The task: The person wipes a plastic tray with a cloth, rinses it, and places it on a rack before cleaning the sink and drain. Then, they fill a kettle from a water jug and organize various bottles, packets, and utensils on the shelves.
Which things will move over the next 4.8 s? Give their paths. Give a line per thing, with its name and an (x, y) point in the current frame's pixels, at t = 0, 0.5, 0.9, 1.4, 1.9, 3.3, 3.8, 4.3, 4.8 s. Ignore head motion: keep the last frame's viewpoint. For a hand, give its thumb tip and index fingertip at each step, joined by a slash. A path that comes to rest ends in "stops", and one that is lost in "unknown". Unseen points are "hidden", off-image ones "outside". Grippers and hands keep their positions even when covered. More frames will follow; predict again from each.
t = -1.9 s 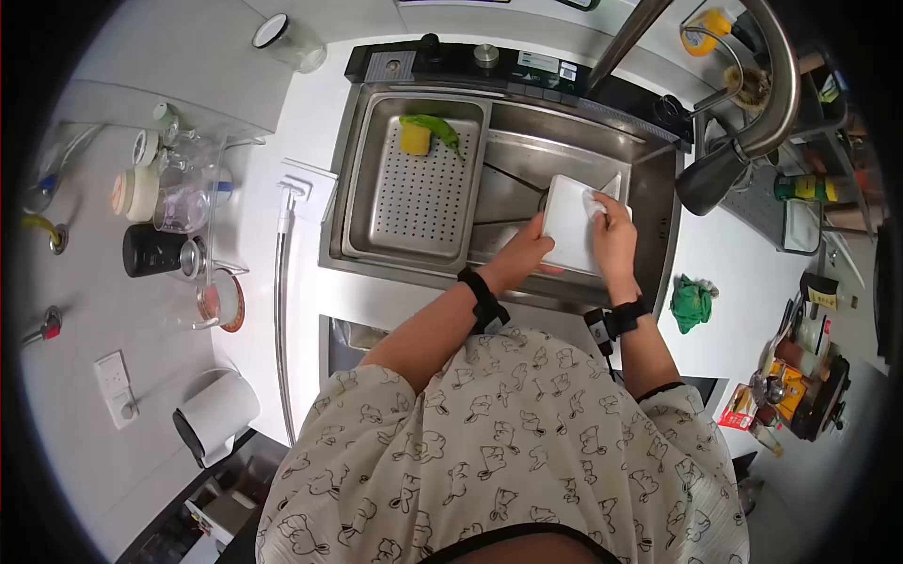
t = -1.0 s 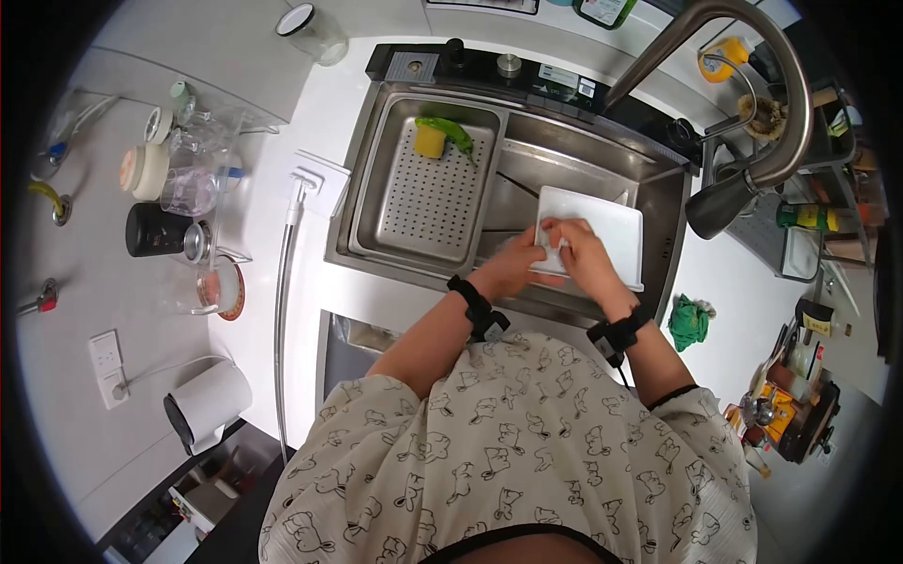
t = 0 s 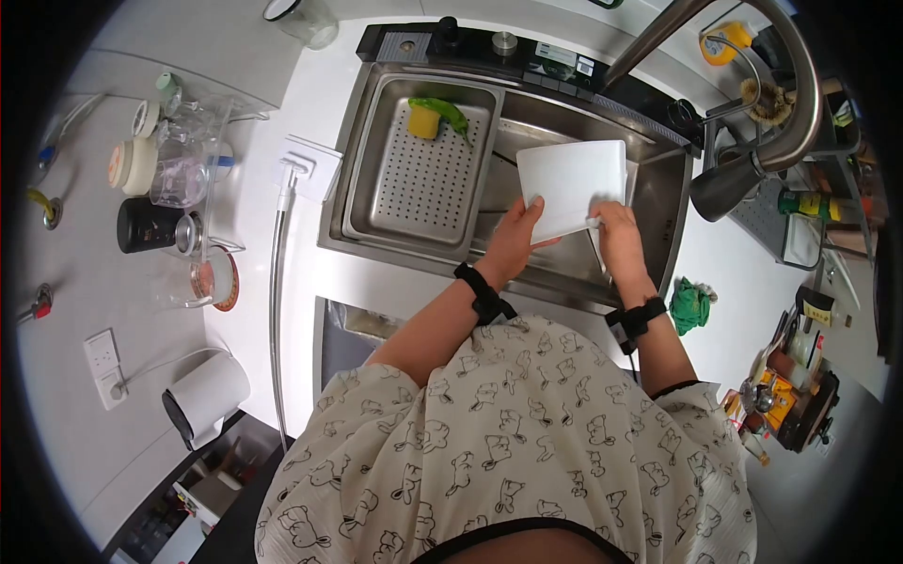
white plastic tray: (573, 186) (586, 178) (588, 179) (563, 177) (556, 186) (583, 218) (567, 222) (551, 201) (565, 184)
small white wiping cloth: (595, 216) (568, 217) (563, 217) (605, 194) (601, 189) (542, 220) (582, 196) (587, 229) (537, 232)
left hand: (540, 199)/(548, 198) (548, 189)/(563, 193) (555, 204)/(561, 206) (536, 210)/(543, 189) (536, 216)/(533, 187) (539, 247)/(551, 214) (530, 242)/(538, 215) (515, 230)/(526, 203) (527, 223)/(535, 192)
right hand: (608, 230)/(595, 217) (581, 228)/(569, 218) (566, 235)/(554, 225) (613, 206)/(605, 193) (609, 185)/(610, 176) (551, 222)/(539, 203) (594, 204)/(581, 188) (599, 238)/(592, 227) (549, 244)/(540, 222)

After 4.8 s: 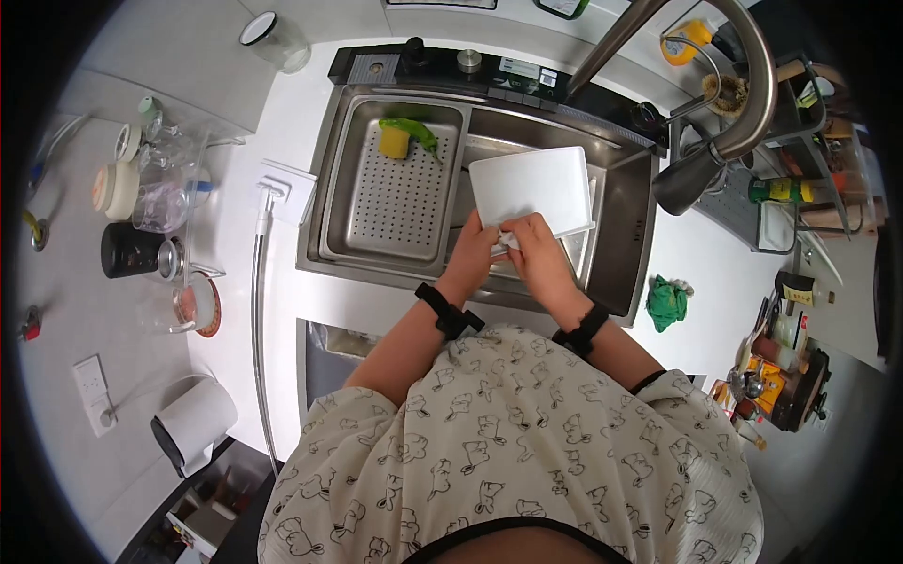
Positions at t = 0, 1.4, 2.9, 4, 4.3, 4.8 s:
white plastic tray: (532, 193) (552, 212) (545, 226) (555, 216) (547, 191) (540, 186)
small white wiping cloth: (506, 241) (542, 202) (588, 214) (524, 224) (537, 226) (572, 209)
left hand: (497, 234)/(503, 204) (509, 242)/(517, 218) (498, 254)/(513, 229) (537, 264)/(542, 232) (513, 209)/(524, 201) (505, 218)/(514, 195)
right hand: (520, 252)/(509, 232) (554, 218)/(539, 197) (596, 231)/(591, 210) (535, 236)/(518, 213) (548, 250)/(530, 236) (581, 228)/(567, 218)

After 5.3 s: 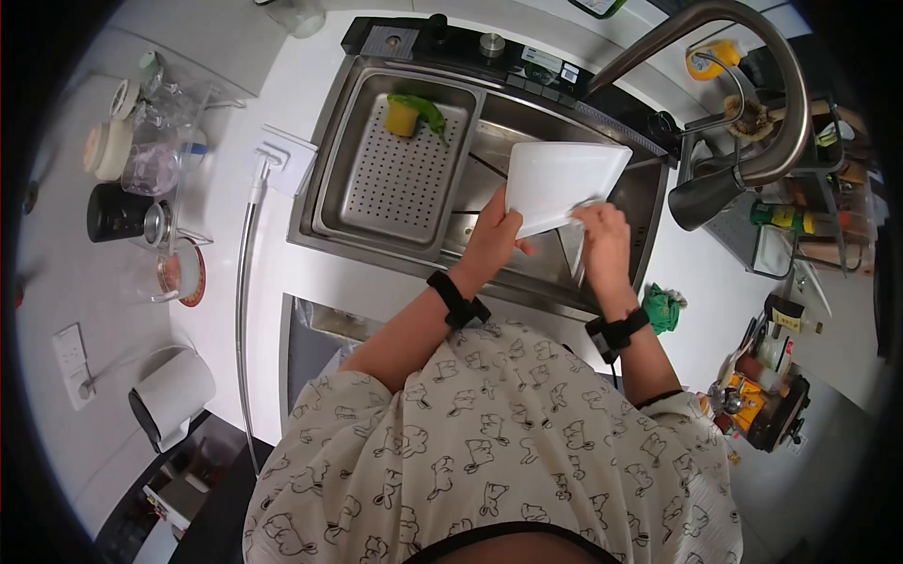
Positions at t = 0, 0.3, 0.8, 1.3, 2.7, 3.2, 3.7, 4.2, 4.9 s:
white plastic tray: (563, 183) (564, 174) (545, 184) (574, 171) (562, 215) (550, 224) (559, 230) (560, 215) (556, 215)
small white wiping cloth: (583, 210) (531, 226) (591, 229) (574, 234) hidden (614, 243) (577, 196) (547, 182) (542, 204)
left hand: (520, 209)/(532, 192) (528, 189)/(533, 191) (505, 201)/(510, 192) (543, 229)/(544, 200) (509, 216)/(541, 185) (521, 204)/(528, 199) (551, 232)/(561, 213) (551, 225)/(558, 203) (503, 170)/(542, 185)
right hand: (591, 231)/(577, 215) (542, 242)/(524, 228) (599, 225)/(597, 214) (556, 224)/(556, 218) (626, 219)/(596, 212) (610, 235)/(603, 223) (572, 211)/(571, 177) (542, 202)/(534, 165) (530, 234)/(524, 194)

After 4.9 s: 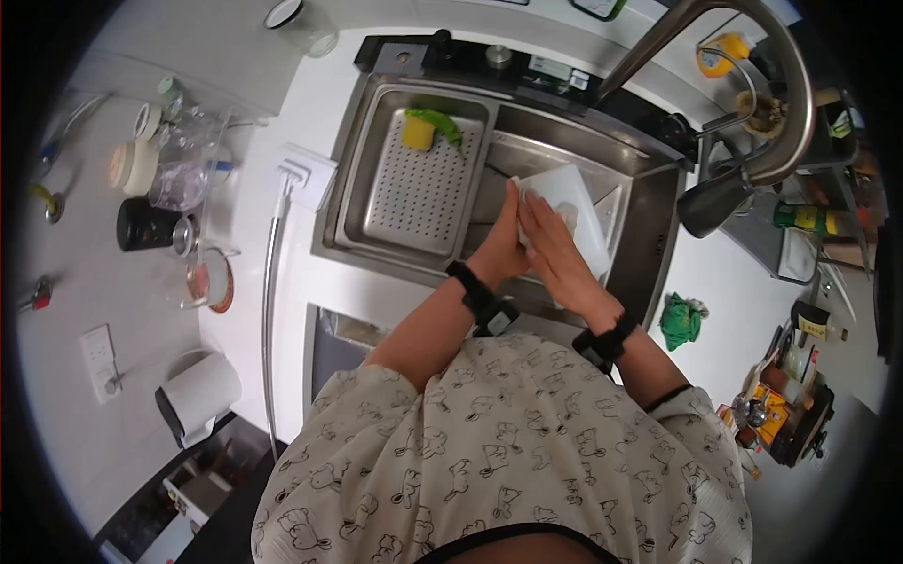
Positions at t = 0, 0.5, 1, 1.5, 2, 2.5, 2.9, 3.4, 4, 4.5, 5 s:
white plastic tray: (567, 226) (561, 243) (585, 218) (598, 212) (600, 238) (590, 246) (568, 234) (567, 220) (573, 182) (565, 181) (547, 159)
small white wiping cloth: (550, 216) (528, 218) (591, 195) (619, 185) (622, 156) (604, 188) (573, 206) (605, 212) (632, 218) (628, 211) (620, 218)
left hand: (511, 182)/(554, 195) (491, 194)/(550, 202) (578, 221)/(602, 206) (595, 279)/(604, 221) (592, 288)/(598, 243) (583, 262)/(582, 248) (573, 238)/(573, 222) (556, 226)/(568, 212) (568, 187)/(570, 167) (551, 184)/(556, 171) (520, 155)/(519, 140)
right hand: (539, 246)/(531, 206) (544, 254)/(522, 238) (585, 244)/(581, 211) (598, 217)/(609, 179) (624, 159)/(618, 151) (612, 188)/(598, 179) (599, 194)/(581, 179) (604, 200)/(595, 190) (606, 201)/(585, 191) (621, 204)/(595, 193) (579, 226)/(566, 239)

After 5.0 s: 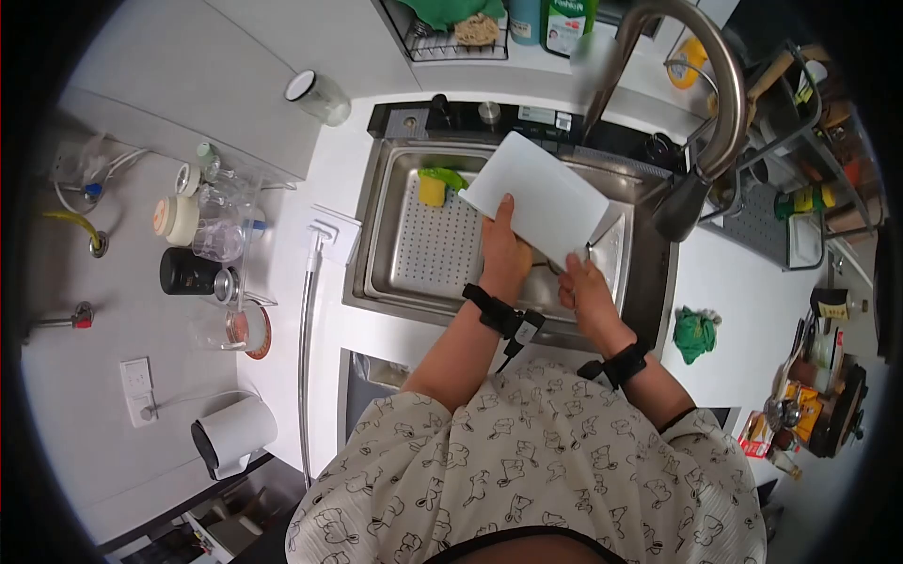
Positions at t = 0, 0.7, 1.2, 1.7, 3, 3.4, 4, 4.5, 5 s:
white plastic tray: (536, 199) (551, 238) (561, 237) (582, 275) (560, 234) (580, 271) (597, 280) (607, 267) (596, 255)
small white wiping cloth: (613, 241) (607, 256) (631, 244) (629, 214) hidden (586, 170) (616, 233) hidden hidden
left hand: (511, 199)/(510, 186) (532, 235)/(540, 233) (560, 258)/(569, 257) (573, 250)/(574, 261) (571, 239)/(569, 241) (557, 262)/(559, 261) (575, 268)/(575, 269) (591, 255)/(595, 260) (585, 280)/(581, 269)
right hand: (572, 254)/(563, 269) (600, 257)/(605, 248) (619, 237)/(615, 246) (617, 209)/(615, 207) (574, 255)/(572, 240) (606, 172)/(578, 142) (624, 234)/(612, 209) (637, 270)/(636, 268) (609, 271)/(601, 275)

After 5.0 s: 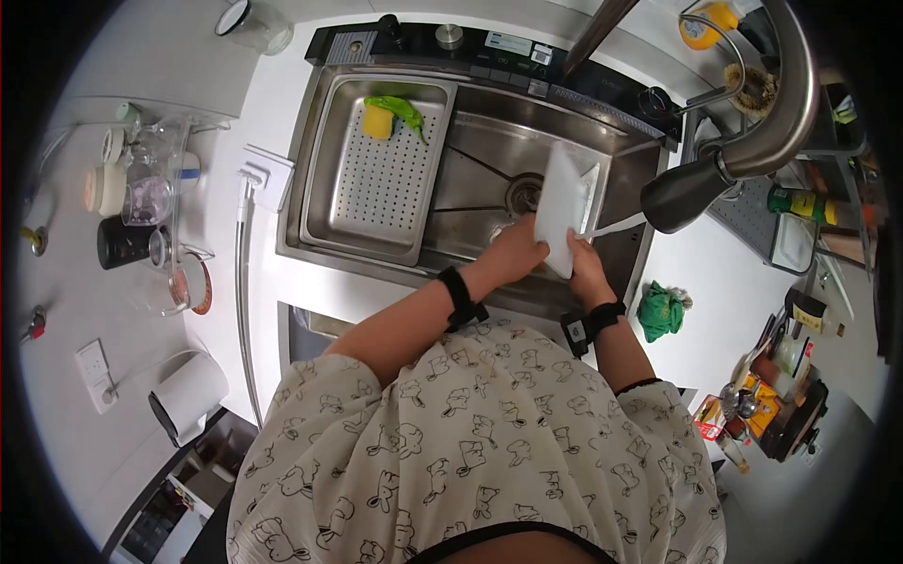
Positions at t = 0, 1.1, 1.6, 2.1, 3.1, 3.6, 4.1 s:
white plastic tray: (562, 210) (545, 237) (544, 226) (484, 214) (508, 225) (371, 16) outside
left hand: (546, 241)/(543, 225) (519, 239)/(522, 232) (524, 235)/(528, 230) (479, 227)/(461, 217) (450, 263)/(442, 232) (333, 238)/(336, 227) (312, 234)/(316, 229)
right hand: (574, 230)/(566, 230) (594, 227)/(587, 210) (578, 101)/(559, 94) (578, 87)/(559, 81) (520, 260)/(526, 252) (419, 60)/(418, 46) (412, 18)/(408, 9)

